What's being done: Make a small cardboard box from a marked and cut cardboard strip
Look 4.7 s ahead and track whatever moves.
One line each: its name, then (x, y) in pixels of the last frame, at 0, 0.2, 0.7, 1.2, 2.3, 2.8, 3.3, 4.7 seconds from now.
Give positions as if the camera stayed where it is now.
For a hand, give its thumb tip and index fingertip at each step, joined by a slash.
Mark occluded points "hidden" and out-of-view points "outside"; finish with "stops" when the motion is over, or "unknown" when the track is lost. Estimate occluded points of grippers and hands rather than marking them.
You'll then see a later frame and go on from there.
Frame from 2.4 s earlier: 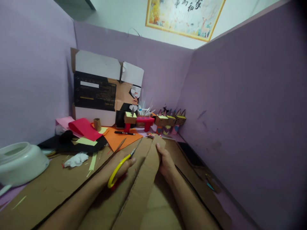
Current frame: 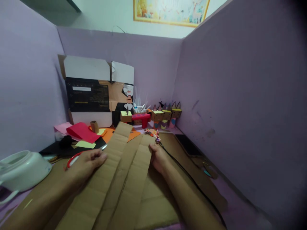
long creased cardboard strip: (120, 177) (130, 176) (142, 170) (139, 159) (137, 159) (130, 170) (140, 180) (148, 155)
right hand: (148, 144)/(147, 142) (150, 139)/(145, 140) (149, 136)/(149, 133) (142, 129)/(137, 126) (139, 129)/(131, 133) (133, 139)/(128, 143) (145, 135)/(142, 134) (153, 133)/(148, 132)

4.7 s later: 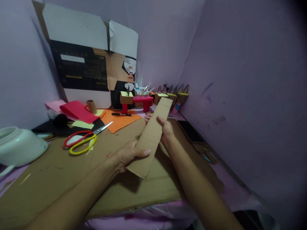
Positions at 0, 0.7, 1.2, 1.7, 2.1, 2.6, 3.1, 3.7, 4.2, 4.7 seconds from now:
long creased cardboard strip: (151, 138) (151, 125) (145, 135) (129, 146) (124, 152) (134, 149) (134, 150) (134, 148) (137, 158) (141, 155)
plain brown cardboard strip: hidden hidden hidden hidden (95, 136) (108, 144) (100, 150) (94, 136) stops
left hand: (152, 152)/(153, 147) (145, 148)/(145, 148) (137, 143)/(134, 148) (124, 123)/(130, 124) (122, 126)/(120, 124) (116, 120)/(119, 123) (101, 115)/(105, 118) (106, 111)/(106, 112) (133, 137)/(132, 139) (137, 140)/(136, 141)
right hand: (156, 117)/(151, 115) (147, 123)/(147, 120) (142, 135)/(138, 132) (128, 156)/(121, 151) (124, 148)/(127, 142) (131, 140)/(134, 136) (132, 138)/(136, 138) (134, 136)/(137, 136) (143, 150)/(140, 140) (142, 151)/(136, 146)

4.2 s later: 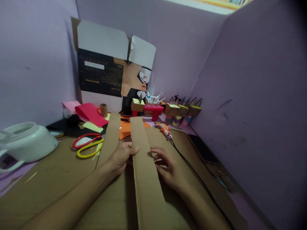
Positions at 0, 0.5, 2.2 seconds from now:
long creased cardboard strip: (146, 172) (149, 169) (148, 160)
left hand: (144, 148)/(141, 149) (147, 152)/(145, 152) (147, 144)/(146, 144)
right hand: (152, 163)/(150, 152) (151, 164)/(145, 158) (150, 146)/(146, 142)

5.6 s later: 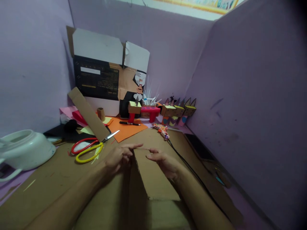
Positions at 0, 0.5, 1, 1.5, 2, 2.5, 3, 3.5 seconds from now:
long creased cardboard strip: (153, 176) (143, 176) (137, 158) (137, 155) (148, 170) (151, 175) (145, 168) (144, 168)
right hand: (146, 157)/(142, 150) (146, 155)/(147, 141) (136, 165)/(135, 160) (137, 162)/(136, 154) (158, 145)/(158, 148) (162, 140)/(162, 151) (155, 142)/(152, 145) (151, 145)/(150, 146)

